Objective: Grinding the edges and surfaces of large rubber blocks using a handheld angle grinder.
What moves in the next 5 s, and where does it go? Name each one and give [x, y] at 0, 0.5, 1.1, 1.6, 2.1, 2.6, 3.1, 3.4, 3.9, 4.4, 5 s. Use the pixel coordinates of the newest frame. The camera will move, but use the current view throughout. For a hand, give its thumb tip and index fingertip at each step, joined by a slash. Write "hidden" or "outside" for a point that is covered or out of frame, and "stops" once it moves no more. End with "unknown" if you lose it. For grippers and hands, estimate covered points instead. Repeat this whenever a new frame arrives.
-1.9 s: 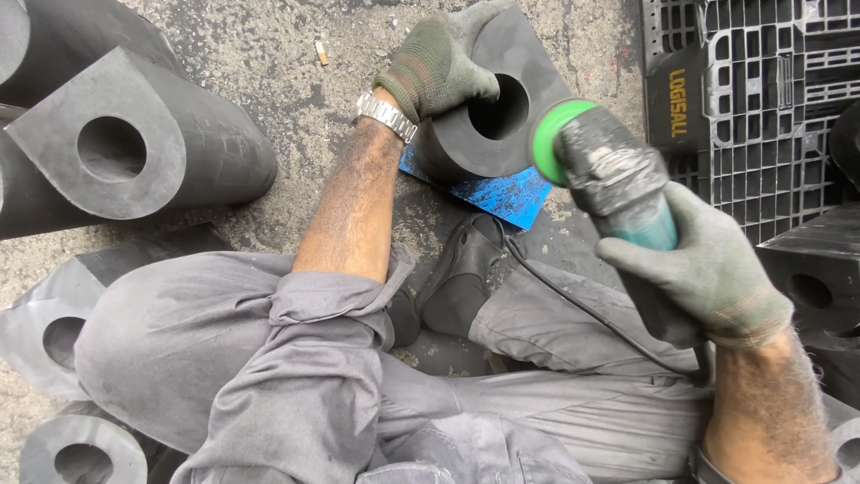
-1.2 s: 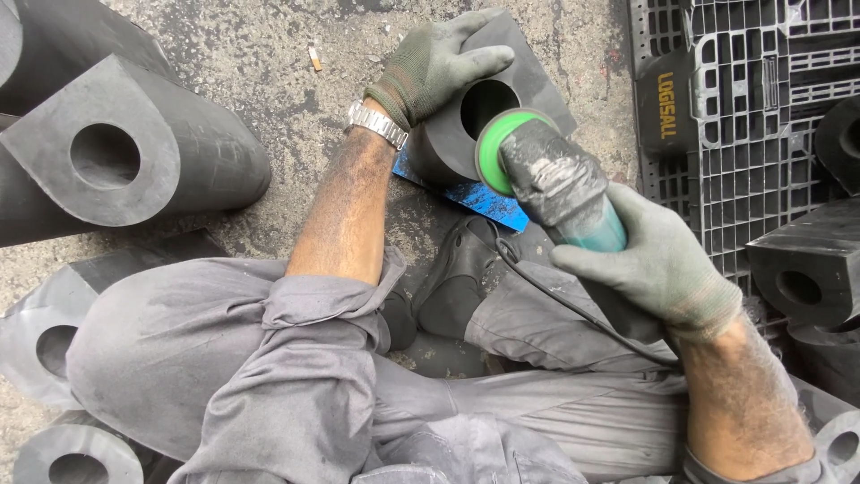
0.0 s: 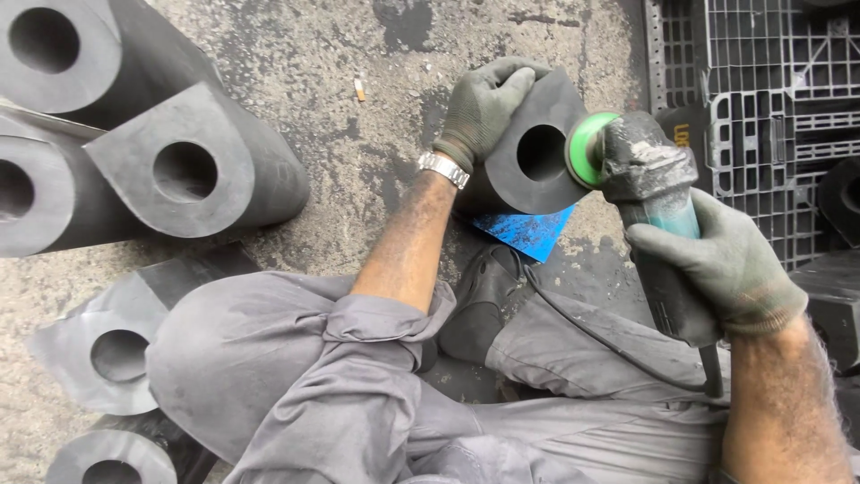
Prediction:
angle grinder with green disc: [656, 215] [746, 241] [796, 259] [767, 277] [712, 265] [527, 204] [448, 170] [449, 167] [594, 173] [622, 180] [709, 263]
black rubber block with bore hole: [532, 151] [540, 147] [508, 136] [537, 140] [510, 156] [530, 170] [508, 174] stops
left hand: [526, 73]/[541, 70] [533, 74]/[528, 77] [584, 232]/[579, 222] [558, 197]/[525, 160] [445, 130]/[422, 139] [467, 201]/[438, 176] [444, 190]/[433, 181] [450, 194]/[430, 177] [474, 192]/[443, 171] [476, 191]/[446, 167] [474, 197]/[452, 177]
right hand: [632, 232]/[638, 207] [730, 242]/[734, 232] [793, 255]/[772, 240] [760, 272]/[737, 265] [698, 271]/[691, 262] [511, 226]/[526, 198] [428, 191]/[460, 160] [432, 185]/[458, 163] [571, 175]/[578, 176] [610, 179]/[606, 182] [705, 255]/[690, 261]

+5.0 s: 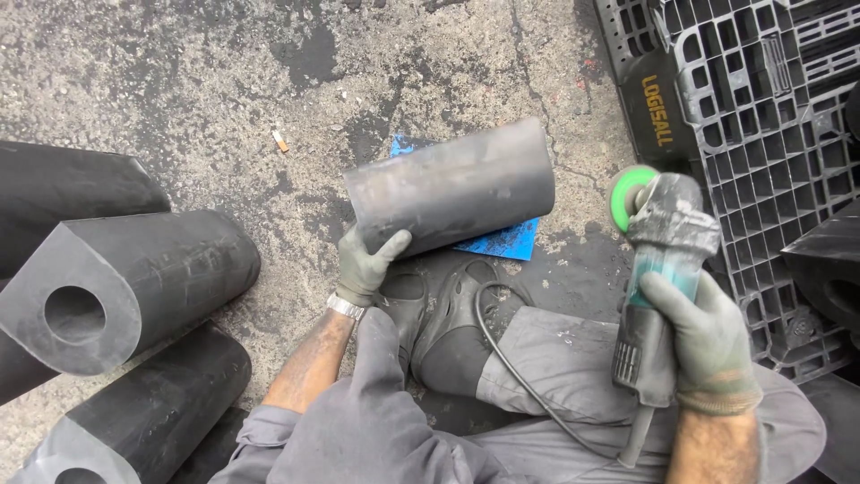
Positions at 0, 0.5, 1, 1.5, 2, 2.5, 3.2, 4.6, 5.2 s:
angle grinder with green disc: [664, 276] [634, 287] [600, 285] [572, 265] [434, 292] [372, 307] [425, 243] [501, 179] [592, 265]
black rubber block with bore hole: [451, 188] [423, 191] [411, 184] [387, 184] [359, 161] [366, 156] [363, 157] [364, 154] [337, 117]
left hand: [408, 236]/[390, 211] [336, 227]/[366, 222] [401, 271]/[373, 239] [321, 242]/[328, 230] [270, 197]/[293, 187] [277, 195]/[301, 188] [279, 194]/[305, 189] [276, 188]/[299, 181] [250, 151]/[266, 146]
right hand: [653, 274]/[648, 269] [623, 282]/[619, 275] [587, 284]/[593, 274] [557, 284]/[570, 270] [427, 322]/[440, 264] [368, 343]/[374, 280] [416, 277]/[429, 243] [488, 195]/[498, 180] [584, 268]/[587, 256]

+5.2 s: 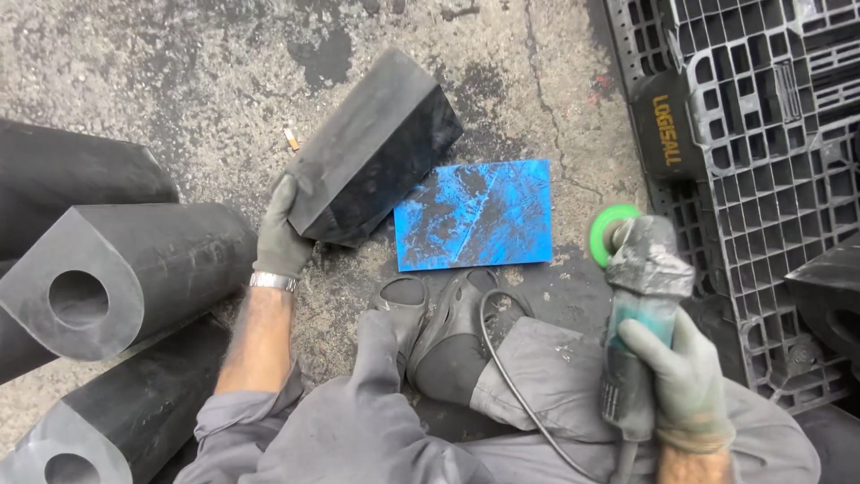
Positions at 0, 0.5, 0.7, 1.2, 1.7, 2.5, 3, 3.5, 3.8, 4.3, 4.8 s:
angle grinder with green disc: [641, 316] [610, 304] [627, 303] [666, 295] [824, 296] [718, 279] [692, 266] [690, 278] [724, 286] [773, 291] [756, 298]
black rubber block with bore hole: [374, 148] [379, 150] [375, 148] [410, 182] outside hidden hidden hidden hidden hidden hidden
black rubber block with bore hole: [128, 276] [128, 276] [128, 276] [128, 276] [128, 276] [169, 228] [195, 198] [216, 212] [397, 164] [574, 180] [561, 192]
left hand: [287, 179]/[301, 173] [314, 167]/[323, 159] [349, 147]/[312, 150] [412, 158]/[386, 70] outside [487, 186]/[481, 141] [233, 200]/[171, 201] [225, 206]/[162, 219] [436, 204]/[365, 182] [538, 197]/[548, 205] [504, 265]/[555, 206]
right hand: [633, 320]/[633, 305] [600, 320]/[607, 304] [614, 313]/[616, 296] [661, 306]/[650, 290] [819, 309]/[797, 282] [722, 299]/[697, 266] [678, 258]/[641, 254] [693, 284]/[677, 263] [725, 292]/[705, 268] [777, 295]/[748, 276] [758, 306]/[741, 279]

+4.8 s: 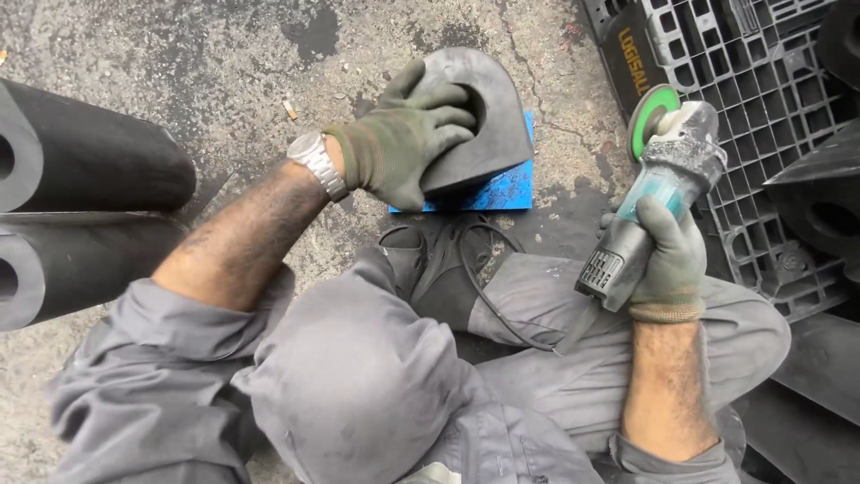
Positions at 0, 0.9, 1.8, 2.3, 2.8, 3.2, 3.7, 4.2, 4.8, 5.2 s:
angle grinder with green disc: [654, 199] [613, 224] [609, 176] [607, 165] [594, 168] [554, 180] [566, 185] [549, 203] [527, 206] [513, 209]
black rubber block with bore hole: [468, 128] [463, 91] [447, 104] stops
left hand: [424, 200]/[463, 141] [456, 144]/[460, 92] [569, 183]/[561, 211] [605, 242]/[607, 209] [589, 223]/[594, 200] [545, 226]/[566, 200] [549, 233]/[573, 212] [533, 248]/[561, 224] [518, 254]/[542, 225] [521, 258]/[547, 230]
right hand: [651, 202]/[645, 187] [608, 234]/[600, 211] [596, 192]/[596, 169] [583, 186]/[588, 157] [581, 188]/[583, 159] [542, 209]/[546, 173] [549, 216]/[559, 178] [542, 229]/[552, 190] [512, 244]/[520, 195] [500, 247]/[507, 190]

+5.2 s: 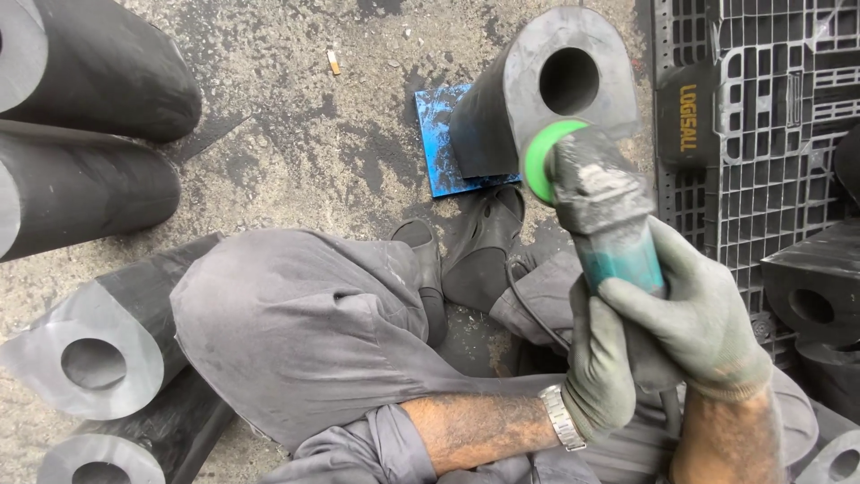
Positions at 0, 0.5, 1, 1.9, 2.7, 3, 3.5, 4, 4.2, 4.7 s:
angle grinder with green disc: [611, 245] [613, 246] [611, 228] [631, 219] [638, 222] [599, 190] [615, 181] [631, 221] [661, 219] [615, 231]
left hand: [608, 301]/[627, 273] [595, 294]/[621, 264] [592, 275]/[605, 248] [600, 260]/[619, 242] [610, 271]/[627, 249] [580, 251]/[591, 220] [592, 233]/[619, 216] [603, 269]/[627, 247] [620, 266]/[646, 252] [596, 276]/[628, 249]
right hand: [601, 288]/[612, 223] [598, 280]/[614, 216] [596, 255]/[605, 199] [617, 245]/[622, 209] [623, 252]/[628, 210] [597, 227]/[599, 193] [608, 218]/[610, 181] [615, 255]/[621, 218] [648, 245]/[658, 209] [619, 257]/[627, 211]

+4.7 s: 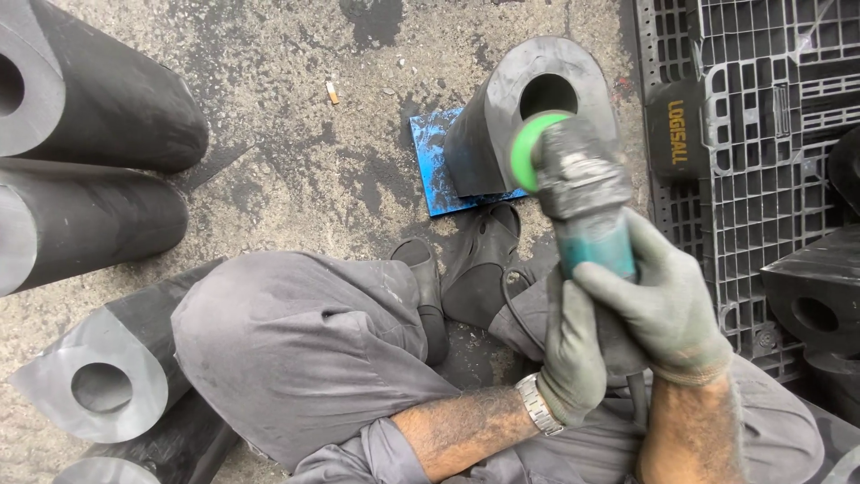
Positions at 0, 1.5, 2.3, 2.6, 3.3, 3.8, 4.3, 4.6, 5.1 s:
angle grinder with green disc: [590, 235] [642, 211] [645, 226] [593, 204] [746, 258] [694, 265] [690, 221] [666, 237] [681, 240]
black rubber block with bore hole: [524, 116] [524, 116] [524, 116] [524, 116] [541, 111] [533, 128] [522, 131] stops
left hand: [574, 280]/[605, 252] [613, 254]/[641, 239] [618, 268]/[641, 248] [571, 258]/[590, 230] [547, 142]/[554, 124] [507, 153]/[558, 126] [540, 55]/[522, 41] [539, 59]/[520, 44] [542, 59]/[526, 57]
right hand: [594, 260]/[601, 215] [623, 245]/[629, 207] [626, 255]/[629, 212] [591, 243]/[598, 195] [743, 261]/[726, 235] [668, 277]/[682, 246] [657, 241]/[682, 206] [637, 267]/[663, 224] [639, 273]/[667, 234]

